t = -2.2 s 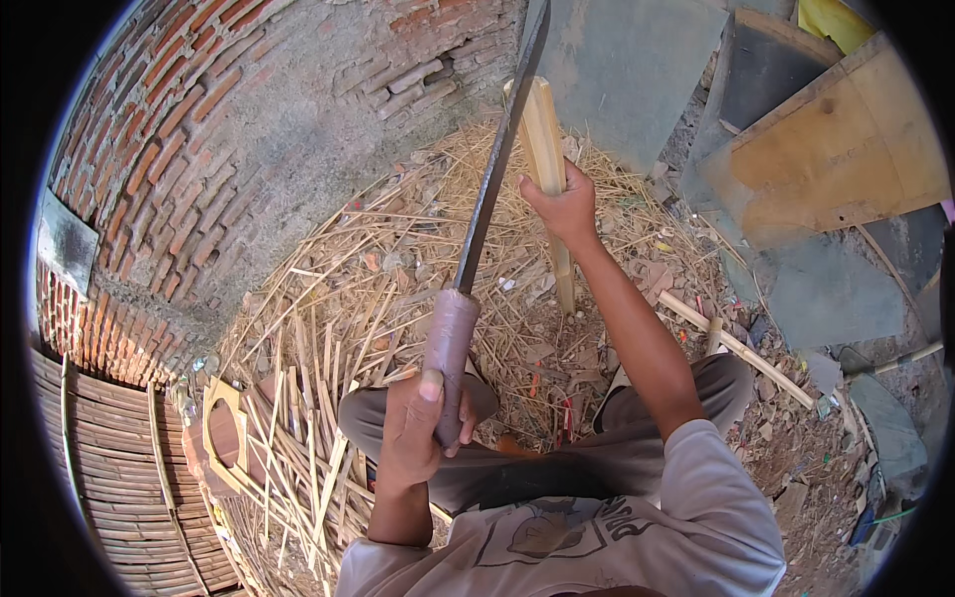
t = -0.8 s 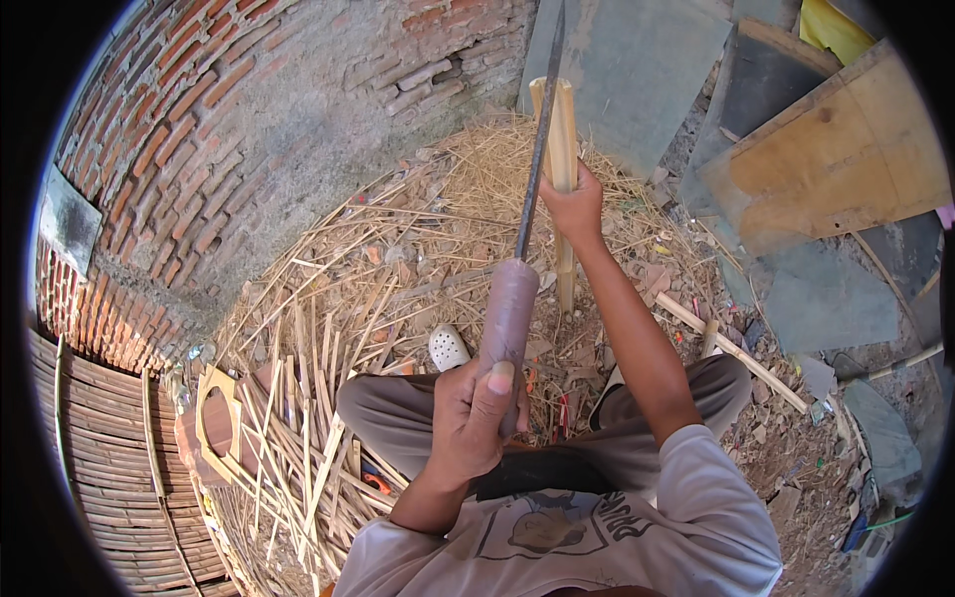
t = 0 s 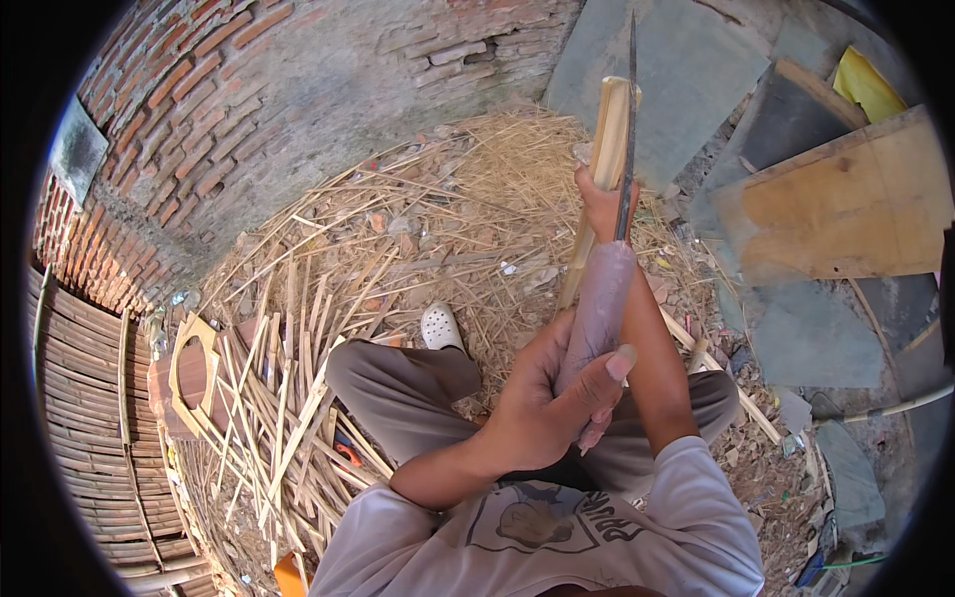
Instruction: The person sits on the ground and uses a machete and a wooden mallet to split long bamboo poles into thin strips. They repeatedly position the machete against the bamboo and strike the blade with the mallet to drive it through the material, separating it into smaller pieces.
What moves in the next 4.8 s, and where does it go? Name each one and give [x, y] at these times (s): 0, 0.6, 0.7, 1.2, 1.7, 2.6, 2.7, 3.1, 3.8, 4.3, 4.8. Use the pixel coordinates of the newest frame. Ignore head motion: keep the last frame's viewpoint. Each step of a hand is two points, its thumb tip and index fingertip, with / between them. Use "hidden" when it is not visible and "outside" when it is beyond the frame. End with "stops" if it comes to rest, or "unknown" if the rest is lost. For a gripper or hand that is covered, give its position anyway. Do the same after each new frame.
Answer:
machete with purple handle: [621, 231] [632, 233] [626, 229] [606, 211] [562, 188] [563, 180] [556, 179] [520, 164] [527, 161] [533, 79] [534, 66]
round bamboo pole mallet: [698, 354] [698, 354] [698, 354] [698, 354] [698, 354] [894, 276] [944, 260] [860, 233] [871, 250] [781, 263] hidden
wide split bamboo slat: [600, 187] [605, 191] [606, 190] [607, 172] [607, 166] [637, 178] [628, 175] [600, 168] [606, 173] [614, 182] [606, 178]
left hand: [621, 351]/[620, 341] [635, 356]/[627, 351] [629, 341]/[626, 338] [591, 311]/[599, 319] [520, 292]/[550, 311] [482, 278]/[509, 308] [481, 273]/[508, 306] [442, 253]/[474, 286] [450, 236]/[461, 285] [472, 136]/[428, 129] [464, 118]/[427, 109]
right hand: [578, 167]/[588, 163] [587, 171]/[595, 161] [586, 171]/[597, 161] [591, 193]/[616, 167] [661, 438]/[672, 439] [825, 406]/[831, 401] [871, 363]/[875, 353] [863, 374]/[870, 361] [842, 373]/[861, 345] [782, 394]/[795, 365] [916, 383]/[924, 369]

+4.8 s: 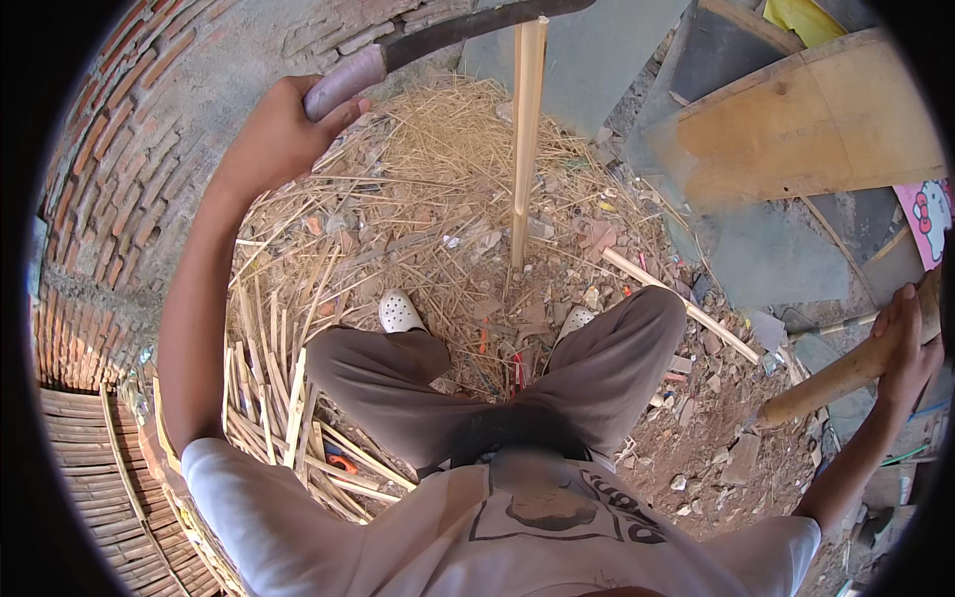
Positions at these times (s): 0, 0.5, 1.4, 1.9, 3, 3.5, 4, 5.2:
machete with purple handle: [433, 39] [444, 51] [460, 53] [471, 55] [470, 74] [468, 80] [457, 97] [472, 133]
round bamboo pole mallet: [913, 325] [859, 298] [730, 241] [853, 269] [688, 239] [741, 212] hidden [701, 219]
wide split bamboo slat: [525, 137] [533, 144] [536, 143] [541, 143] [538, 148] [534, 154] [528, 162] [525, 160]
left hand: [368, 107]/[331, 106] [379, 117]/[347, 110] [391, 121]/[357, 112] [403, 114]/[370, 116] [403, 122]/[372, 122] [412, 132]/[378, 124] [398, 149]/[371, 156] [408, 185]/[395, 183]
right hand: [888, 297]/[894, 283] [883, 292]/[887, 279] [741, 337]/[750, 322] [871, 287]/[868, 270] [720, 334]/[725, 332] [805, 295]/[808, 284] unknown

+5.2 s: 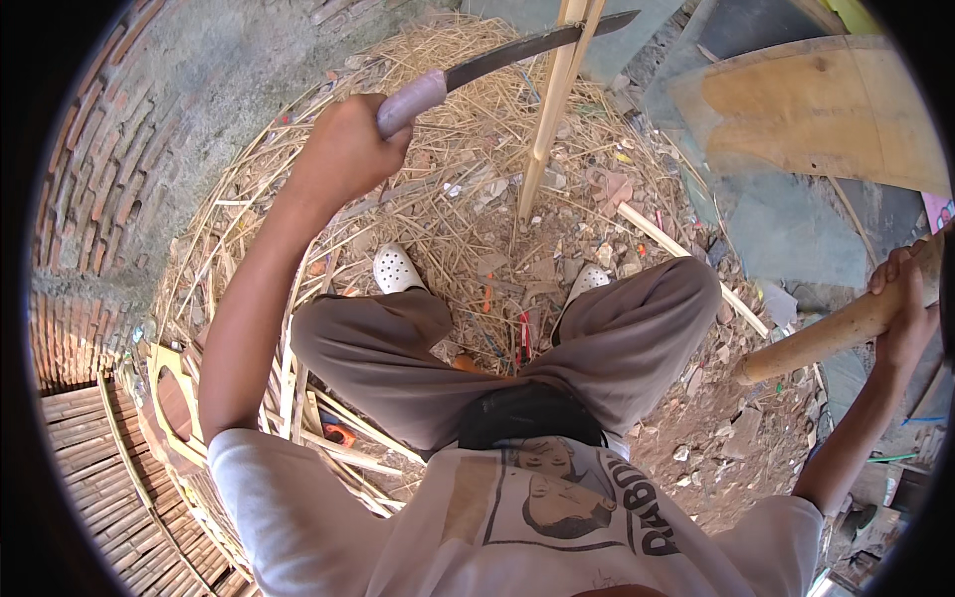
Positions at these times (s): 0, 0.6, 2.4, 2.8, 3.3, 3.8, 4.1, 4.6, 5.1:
machete with purple handle: [485, 63] [482, 80] [472, 110] [478, 129] [488, 134] [493, 131] [492, 136] [498, 146] [493, 152]
round bamboo pole mallet: [913, 284] [925, 283] [890, 267] [836, 231] [686, 255] [662, 270] [840, 221] [676, 254] [652, 274]
wide split bamboo slat: [552, 99] [550, 99] [531, 87] [537, 86] [549, 76] [550, 76] [546, 88] [557, 86] [557, 88]
left hand: [402, 127]/[386, 125] [403, 141]/[385, 141] [399, 167]/[391, 165] [408, 180]/[398, 177] [414, 184]/[401, 180] [420, 183]/[407, 178] [427, 185]/[415, 181] [428, 189]/[415, 185] [428, 199]/[416, 193]
right hand: [893, 262]/[888, 254] [875, 282]/[876, 275] [801, 300]/[805, 293] [784, 331]/[794, 312] [694, 353]/[698, 335] [673, 343]/[679, 332] [785, 314]/[794, 301] [683, 348]/[687, 332] [667, 352]/[671, 345]

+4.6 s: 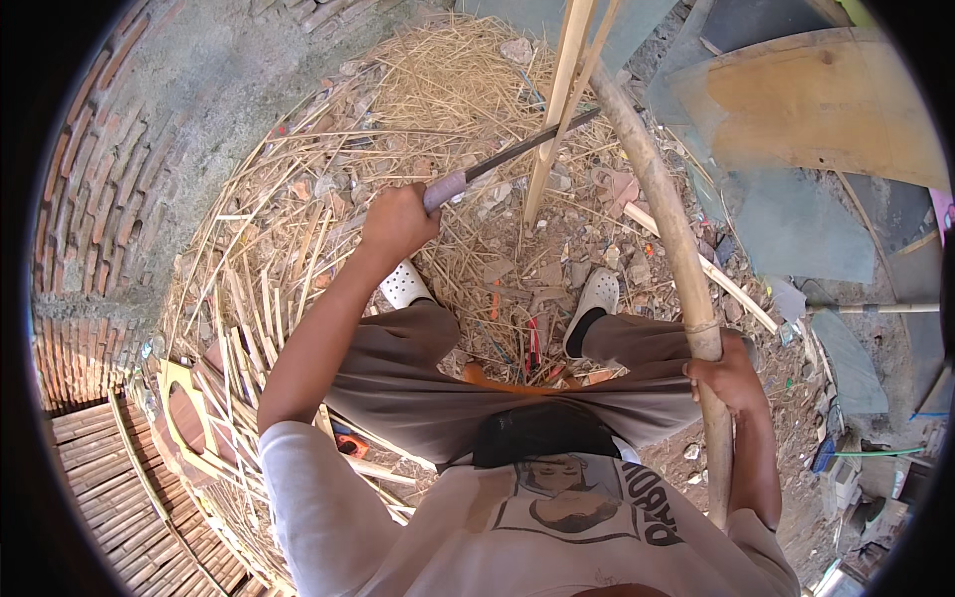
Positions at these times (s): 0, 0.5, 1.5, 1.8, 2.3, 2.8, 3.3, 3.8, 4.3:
machete with purple handle: [500, 158] [495, 165] [486, 165] [496, 169] [491, 177] [481, 177] [481, 179] [492, 183] [492, 177]
round bamboo pole mallet: [686, 269] [662, 288] [868, 237] [662, 287] [865, 269] [896, 264] [729, 241] [658, 288] [685, 255]
wide split bamboo slat: [560, 93] [559, 95] [533, 105] [552, 114] [543, 121] [525, 109] [529, 94] [551, 85] [543, 111]
left hand: [430, 206]/[416, 202] [430, 216]/[418, 210] [427, 219]/[416, 215] [436, 222]/[425, 215] [427, 232]/[417, 225] [416, 233]/[408, 224] [421, 234]/[412, 224] [426, 228]/[419, 218] [428, 231]/[421, 223]
right hand: [692, 365]/[697, 348] [677, 367]/[681, 360] [805, 327]/[810, 315] [679, 347]/[685, 338] [792, 289]/[799, 278] [835, 289]/[842, 274] [729, 326]/[733, 311] [664, 345]/[669, 333] [686, 335]/[692, 329]

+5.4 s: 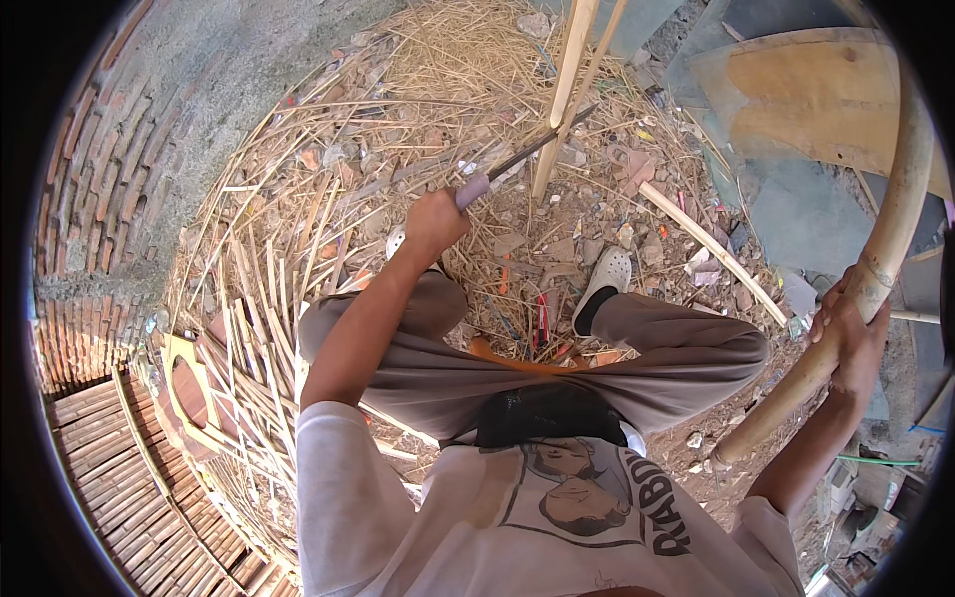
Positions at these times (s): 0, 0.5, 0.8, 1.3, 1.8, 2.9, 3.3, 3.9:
machete with purple handle: [513, 160] [509, 161] [513, 163] [516, 169] [516, 183] [550, 212] [545, 239] [551, 230]
round bamboo pole mallet: [892, 231] [701, 257] [802, 205] [802, 213] [672, 285] hidden hidden hidden
wide split bamboo slat: [566, 82] [551, 66] [562, 80] [568, 74] [602, 54] [551, 47] [556, 41] [566, 58]
thin bamboo strip: hidden hidden hidden hidden hidden [592, 30] [610, 35] [584, 58]
left hand: [454, 212]/[448, 204] [458, 215]/[452, 208] [462, 214]/[455, 208] [462, 220]/[458, 212] [470, 229]/[463, 223] [561, 257]/[551, 264] [534, 220]/[496, 211] outside
right hand: [821, 285]/[825, 273] [702, 314]/[705, 302] [741, 268]/[747, 262] [757, 294]/[760, 289] [676, 360]/[680, 351] [749, 356]/[755, 352] [542, 244]/[538, 258] [537, 263]/[543, 267]

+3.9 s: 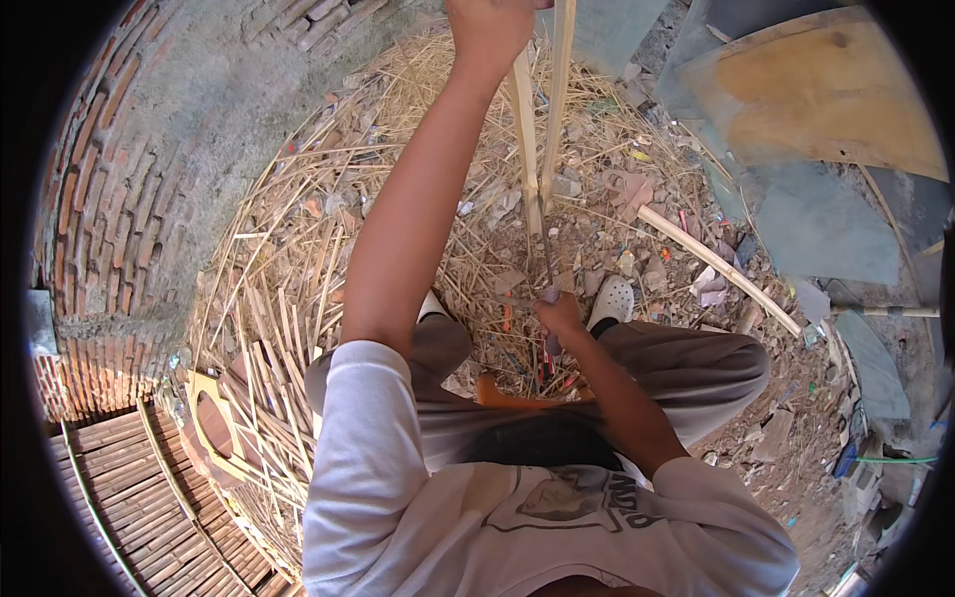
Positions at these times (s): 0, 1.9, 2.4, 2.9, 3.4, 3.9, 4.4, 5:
machete with purple handle: [549, 269] [589, 234] [490, 264] [590, 230] [632, 254] [609, 262] [608, 264] [602, 278]
wide split bamboo slat: [524, 112] hidden [103, 201] [174, 181] [492, 221] [473, 237] stops
thin bamboo strip: [558, 97] [484, 204] [484, 204] [484, 204] [484, 204] [484, 204] [466, 137] [495, 134]
right hand: [536, 303]/[543, 306] [572, 285]/[574, 289] [506, 310]/[507, 310] [570, 293]/[576, 297] [604, 302]/[609, 306] [588, 314]/[593, 318] stops

